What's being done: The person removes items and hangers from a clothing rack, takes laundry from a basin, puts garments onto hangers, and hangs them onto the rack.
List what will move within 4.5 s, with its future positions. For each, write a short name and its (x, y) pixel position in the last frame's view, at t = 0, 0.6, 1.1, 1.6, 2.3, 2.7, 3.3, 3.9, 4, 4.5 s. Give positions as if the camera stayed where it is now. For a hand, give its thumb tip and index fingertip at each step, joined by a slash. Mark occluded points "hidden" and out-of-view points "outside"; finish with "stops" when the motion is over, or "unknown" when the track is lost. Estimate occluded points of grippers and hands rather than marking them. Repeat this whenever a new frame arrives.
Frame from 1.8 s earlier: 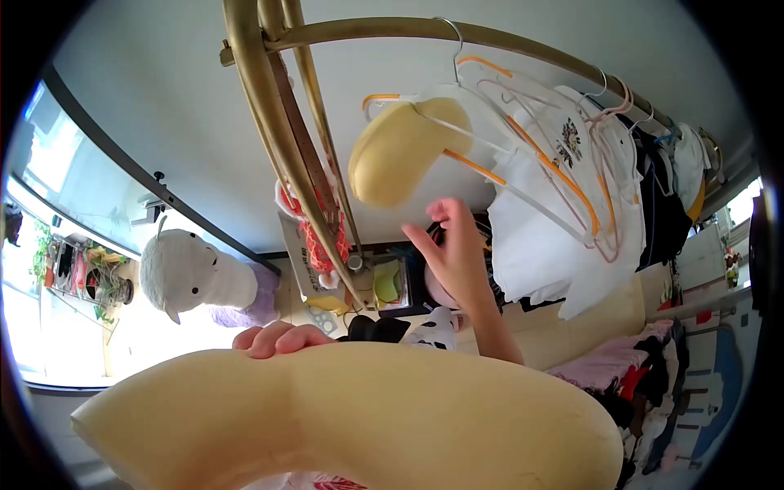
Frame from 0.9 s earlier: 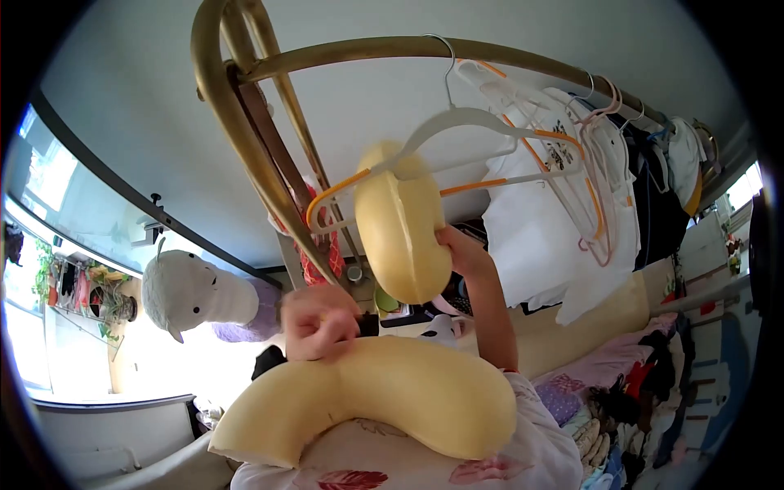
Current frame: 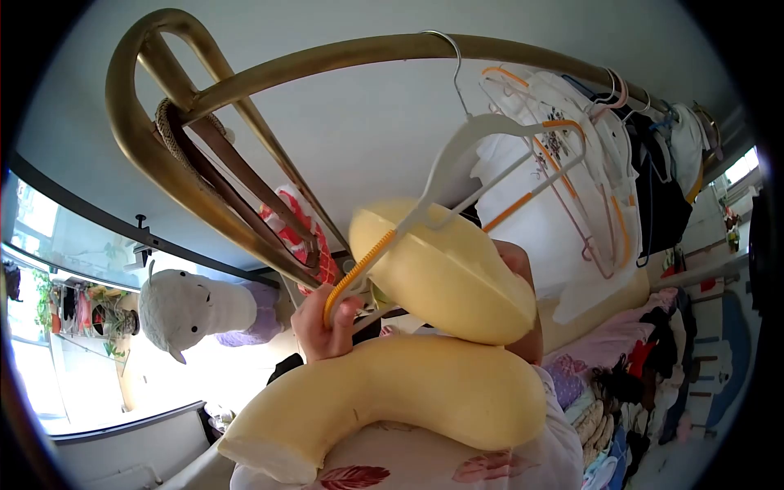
yellow curved foam pillow piece: (386, 385) (378, 386) (387, 387) (386, 378) (381, 380) (397, 376) (413, 406) (458, 390) (472, 392) (521, 467)
yellow curved foam pillow piece: (443, 272) (348, 239) (394, 263) (418, 264) (457, 275) (515, 260) (525, 278) (583, 370) (578, 390) (559, 435)
white hanger with orange grips: (456, 190) (398, 191) (436, 187) (446, 187) (442, 194) (353, 191) (387, 179) stops
small black garment: (287, 366) (290, 397) (300, 419) (294, 401) (297, 405) (318, 445) (395, 460) (602, 476) (618, 472) (666, 457)
left hand: (351, 300)/(344, 293) (337, 306)/(333, 312) (335, 321)/(335, 319) (328, 311)/(339, 313) (323, 299)/(335, 312) (335, 335)/(326, 329) (414, 383)/(438, 410) (455, 416)/(478, 420) (479, 421)/(495, 425) (594, 446)/(609, 416)
right hand: (465, 271)/(448, 267) (389, 301)/(398, 215) (460, 275)/(459, 242) (480, 291)/(478, 256) (478, 315)/(487, 291) (520, 321)/(523, 292) (548, 342)/(580, 310) (609, 402)/(617, 384) (607, 415)/(617, 401) (633, 459)/(633, 441)

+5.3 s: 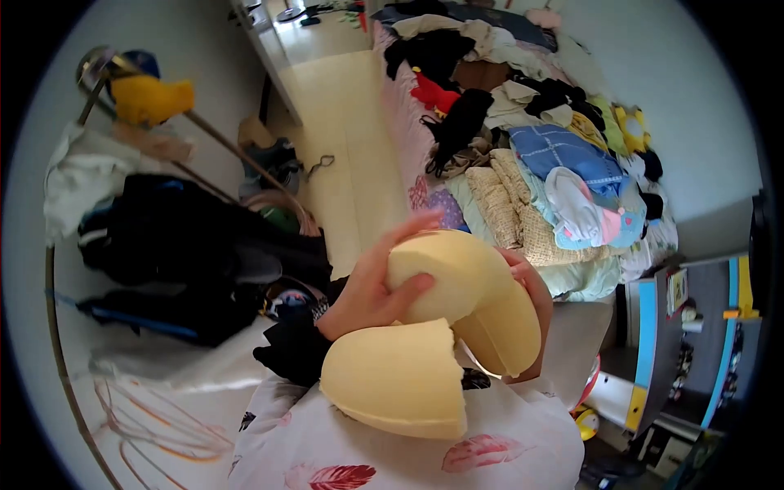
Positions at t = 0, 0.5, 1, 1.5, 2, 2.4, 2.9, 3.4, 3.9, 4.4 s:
yellow curved foam pillow piece: (394, 377) (328, 223) (379, 116) (460, 109) (499, 106) (499, 106) (499, 106) (499, 106) hidden hidden
yellow curved foam pillow piece: (468, 292) (457, 248) (501, 123) (494, 141) (494, 141) (494, 141) (494, 141) hidden hidden hidden
small black garment: (294, 344) (335, 238) (364, 172) (385, 130) (455, 132) (488, 127) (473, 127) (473, 127) hidden hidden
left hand: (438, 289)/(431, 222) (307, 186)/(335, 202) (403, 67)/(421, 75) (473, 71)/(482, 76) (475, 117)/(472, 121) (511, 61)/(514, 66) (456, 145)/(453, 154) (383, 212)/(376, 218) (356, 315)/(349, 314) (218, 382)/(219, 393)
right hand: (518, 271)/(504, 264) (474, 209)/(474, 210) (492, 99)/(515, 88) (479, 91)/(484, 93) (448, 89)/(466, 101) (522, 71)/(543, 79) outside outside (323, 254)/(326, 231) (163, 371)/(153, 378)

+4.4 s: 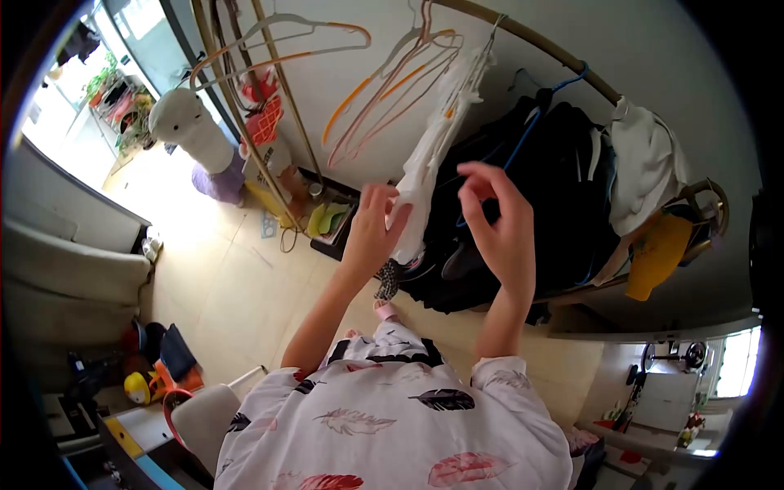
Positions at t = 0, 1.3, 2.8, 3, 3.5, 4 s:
white printed T-shirt: (435, 153) (441, 170) (420, 158) (428, 158) (431, 155) (435, 145)
pair of white and orange hangers: (472, 80) (477, 92) (448, 115) (452, 116) (438, 93) (438, 93)
left hand: (407, 212)/(396, 202) (411, 276)/(400, 272) (408, 232)/(401, 229) (405, 229)/(398, 230) (394, 213)/(385, 219) (401, 218)/(391, 219)
right hand: (464, 194)/(464, 175) (462, 150)/(471, 149) (438, 180)/(451, 176) (438, 194)/(449, 208) (399, 241)/(405, 250) (434, 200)/(443, 203)

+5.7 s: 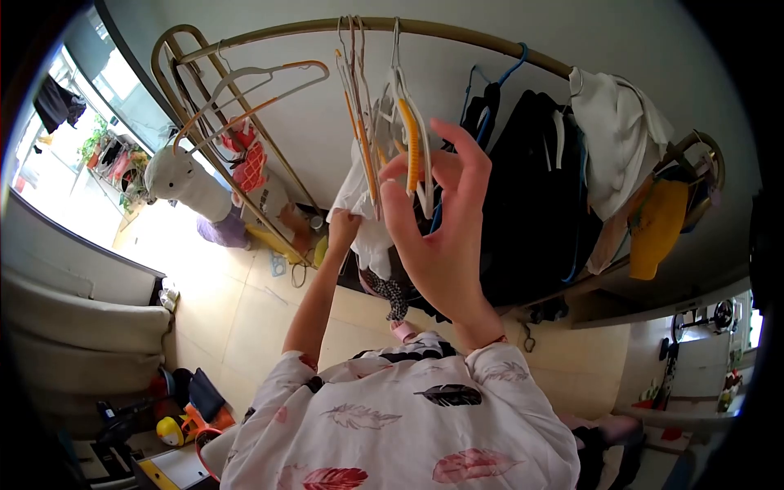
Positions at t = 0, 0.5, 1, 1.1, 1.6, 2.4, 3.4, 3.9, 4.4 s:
white printed T-shirt: (364, 202) (354, 207) (375, 209) (371, 210) (363, 249) (384, 301) (347, 304) (304, 330) (290, 349)
pair of white and orange hangers: (408, 135) (414, 128) (418, 85) (415, 83) (414, 81) (356, 110) stops
blue wire hanger: (480, 116) (480, 116) (480, 116) (480, 116) (480, 116) (463, 162) (381, 166) (340, 224) (326, 308)
black backpack with gray lining: (480, 129) (480, 129) (480, 129) (480, 129) (480, 129) (453, 195) (433, 189) (415, 222) (418, 236)
left hand: (357, 215)/(351, 219) (359, 228)/(351, 232) (365, 230)/(363, 227) (358, 227)/(355, 224) (374, 218)/(374, 207) (402, 250)/(390, 235) (314, 302)/(293, 291) (303, 358)/(265, 342) (275, 465)/(257, 426)
right hand: (392, 188)/(433, 129) (422, 157)/(439, 125) (459, 17)/outside (488, 15)/outside outside (486, 132)/(499, 114) (514, 53)/(506, 48) (454, 94)/(446, 94) (452, 134)/(430, 120)

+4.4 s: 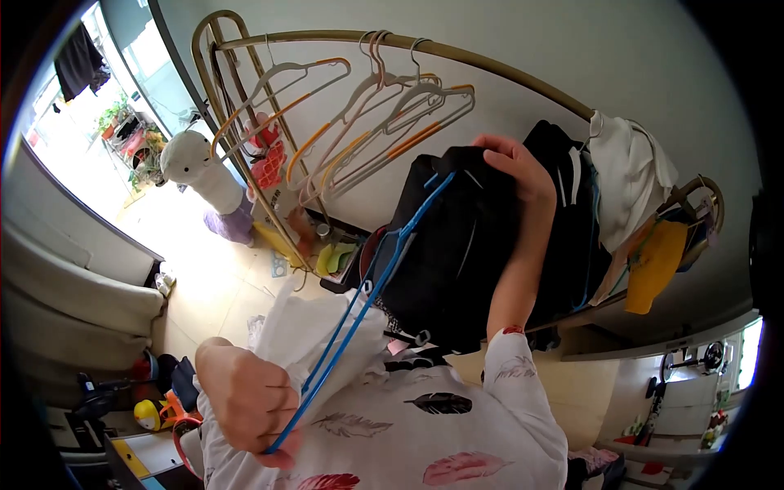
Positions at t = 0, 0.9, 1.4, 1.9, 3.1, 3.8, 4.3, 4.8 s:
white printed T-shirt: (316, 343) (261, 317) (300, 312) (358, 294) (317, 316) outside outside outside
blue wire hanger: (361, 306) (294, 328) (331, 311) (391, 188) (435, 159) stops
black backpack with gray lining: (443, 251) (391, 305) (417, 309) (429, 316) (380, 306) outside outside outside
left hand: (288, 458)/(272, 418) (128, 305)/(161, 308) (144, 350)/(177, 346) (272, 379)/(290, 327) (304, 316)/(313, 313) (437, 487)/outside outside unknown
right hand: (485, 161)/(465, 145) (413, 337)/(383, 328) (438, 317)/(423, 316) (444, 329)/(433, 325) (392, 314)/(377, 308) outside unknown

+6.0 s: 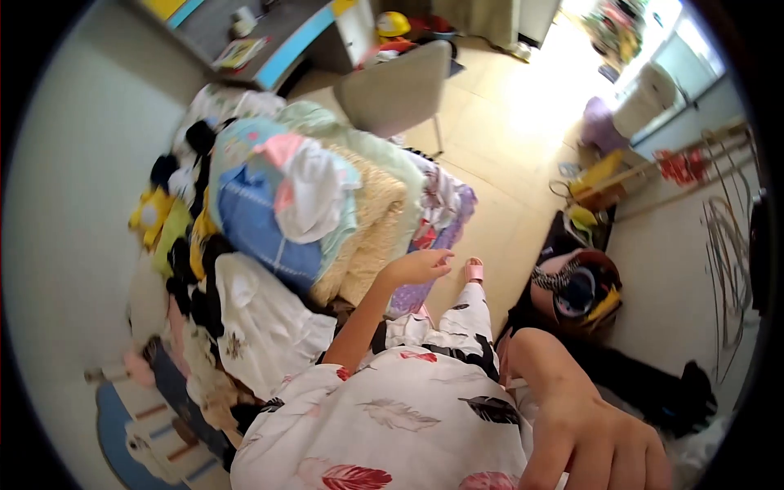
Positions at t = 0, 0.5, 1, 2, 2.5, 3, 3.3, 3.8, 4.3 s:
white and brown garment: hidden hidden (398, 51) (398, 51) (384, 54) (381, 63) (379, 51) (392, 50) outside
left hand: (447, 270)/(450, 256) (552, 264)/(552, 259) (580, 226)/(585, 227) (505, 61)/(502, 63) (402, 70)/(389, 71) (409, 78)/(406, 82) (393, 67)/(381, 74) (396, 65)/(397, 68) outside
right hand: outside (644, 303)/(641, 297) (600, 212)/(595, 212) (527, 60)/(528, 65) (462, 43)/(464, 50) (445, 41)/(446, 44) (442, 33)/(443, 36) (421, 27)/(411, 28) outside

